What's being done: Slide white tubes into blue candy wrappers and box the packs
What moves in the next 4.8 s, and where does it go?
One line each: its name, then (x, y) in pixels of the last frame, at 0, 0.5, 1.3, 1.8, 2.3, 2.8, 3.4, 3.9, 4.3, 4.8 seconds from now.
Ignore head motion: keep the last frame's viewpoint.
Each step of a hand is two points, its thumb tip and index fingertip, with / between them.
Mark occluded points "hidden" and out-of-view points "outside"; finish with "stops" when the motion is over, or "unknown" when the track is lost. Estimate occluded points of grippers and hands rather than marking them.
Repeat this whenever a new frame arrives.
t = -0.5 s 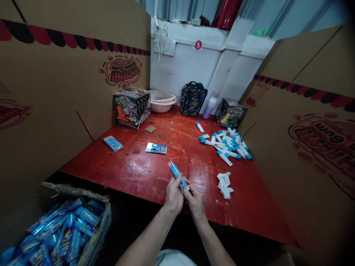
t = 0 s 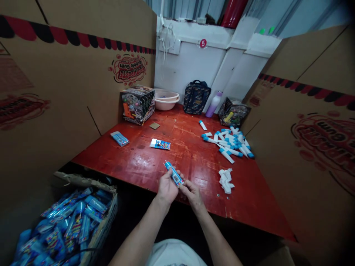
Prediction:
white tube with blue cap: (175, 175) (133, 179) hidden hidden hidden hidden hidden hidden hidden hidden
blue candy wrapper: (174, 174) (133, 179) hidden hidden hidden hidden hidden hidden hidden hidden
blue candy wrapper: hidden hidden hidden hidden (172, 174) (179, 189) (179, 182) (184, 178) (188, 169) (184, 170)
blue candy wrapper: hidden hidden hidden hidden hidden hidden hidden (179, 184) (187, 181) (185, 180)
left hand: (173, 167)/(174, 168) (137, 175)/(134, 172) (140, 178)/(139, 171) (144, 183)/(144, 176) (151, 190)/(152, 181) (155, 193)/(157, 185) (159, 194)/(161, 186) (164, 191)/(167, 185) (184, 178)/(185, 174) (177, 174)/(179, 172)
right hand: (180, 184)/(182, 191) (163, 169)/(161, 172) (163, 155)/(160, 152) (164, 157)/(159, 153) (179, 179)/(174, 174) (182, 196)/(178, 189) (181, 182)/(183, 181) (188, 174)/(187, 177) (192, 165)/(190, 166) (188, 167)/(188, 168)

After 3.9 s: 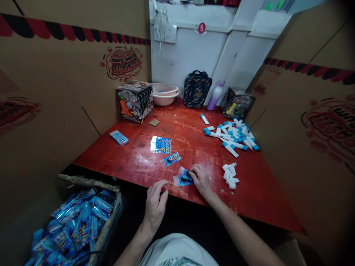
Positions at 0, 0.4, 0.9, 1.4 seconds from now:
blue candy wrapper: (186, 175) (191, 166) (187, 167) (192, 162)
blue candy wrapper: (182, 182) (190, 179) stops
left hand: (166, 190)/(169, 184) (186, 176)/(187, 172) (180, 172)/(181, 170) (182, 163)/(183, 159)
right hand: (191, 171)/(190, 174) (194, 162)/(192, 162) (191, 164)/(191, 165) (198, 151)/(195, 155)

